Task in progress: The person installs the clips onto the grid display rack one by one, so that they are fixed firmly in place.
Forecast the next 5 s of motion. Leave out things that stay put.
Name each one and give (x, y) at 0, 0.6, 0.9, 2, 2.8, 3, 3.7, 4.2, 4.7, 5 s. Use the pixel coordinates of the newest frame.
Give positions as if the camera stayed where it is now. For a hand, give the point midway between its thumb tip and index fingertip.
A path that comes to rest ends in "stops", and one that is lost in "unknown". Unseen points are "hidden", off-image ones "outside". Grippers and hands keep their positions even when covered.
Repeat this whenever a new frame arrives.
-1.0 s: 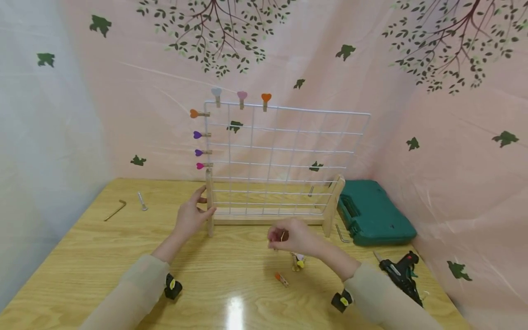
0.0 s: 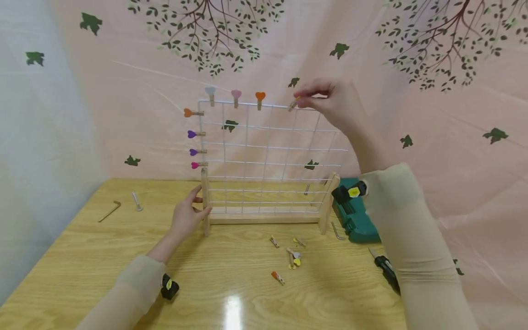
orange heart clip: (278, 277) (278, 277) (278, 277) (278, 277) (276, 274) (273, 270) (295, 183) (314, 111) (311, 103) (310, 106)
right hand: (297, 99) (289, 87) (286, 94) (272, 233) (270, 275) (270, 270) (296, 181) (318, 102) (313, 96) (311, 99)

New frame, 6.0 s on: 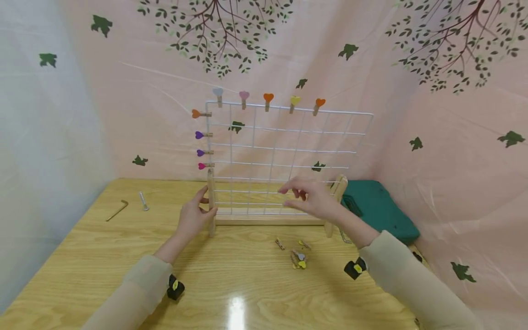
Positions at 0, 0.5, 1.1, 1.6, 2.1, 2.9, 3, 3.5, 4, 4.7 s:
yellow heart clip: (280, 244) (280, 244) (280, 244) (285, 236) (304, 202) (345, 106) stops
right hand: (282, 199) (277, 237) (276, 244) (281, 240) (303, 200) (348, 96) (347, 98) (348, 98) (317, 168) (294, 253)

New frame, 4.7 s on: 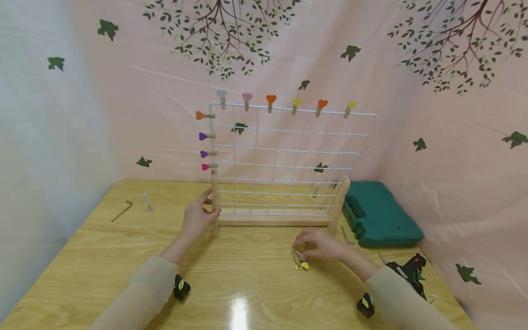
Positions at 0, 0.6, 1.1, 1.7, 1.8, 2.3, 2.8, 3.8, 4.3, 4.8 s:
pale grey-blue heart clip: (300, 255) (300, 254) (309, 212) (357, 138) (366, 127) (371, 107) (366, 109) stops
right hand: (297, 253) (296, 253) (304, 215) (358, 137) (369, 119) (375, 99) (368, 104) (326, 168) (305, 231) (304, 245)

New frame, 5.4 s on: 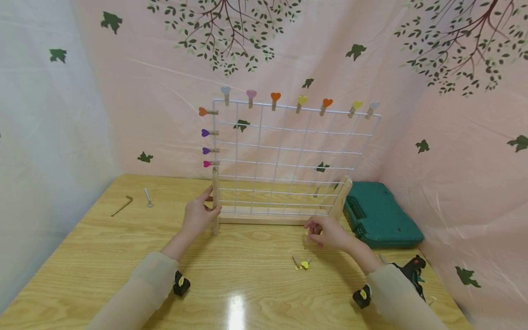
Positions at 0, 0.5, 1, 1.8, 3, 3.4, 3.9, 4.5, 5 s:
yellow heart clip: (308, 232) (323, 207) (368, 153) (376, 132) stops
yellow heart clip: (305, 265) (305, 265) (305, 265) (305, 265) (305, 265) (305, 265) (305, 263) (324, 223) (357, 172)
right hand: (307, 233) (321, 209) (373, 154) (383, 129) (310, 234) (305, 262) (303, 266) (319, 226) (361, 175)

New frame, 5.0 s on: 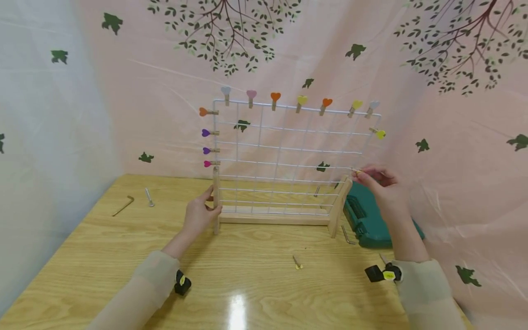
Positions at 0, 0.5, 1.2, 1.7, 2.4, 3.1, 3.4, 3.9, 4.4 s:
yellow heart clip: (356, 171) (372, 154) (368, 148) stops
yellow heart clip: (297, 263) (297, 263) (297, 263) (297, 263) (297, 263) (297, 265) (303, 254) (328, 206) (361, 175)
right hand: (361, 175) (379, 157) (373, 150) (369, 157) (301, 238) (296, 269) (301, 255) (327, 208) (366, 176)

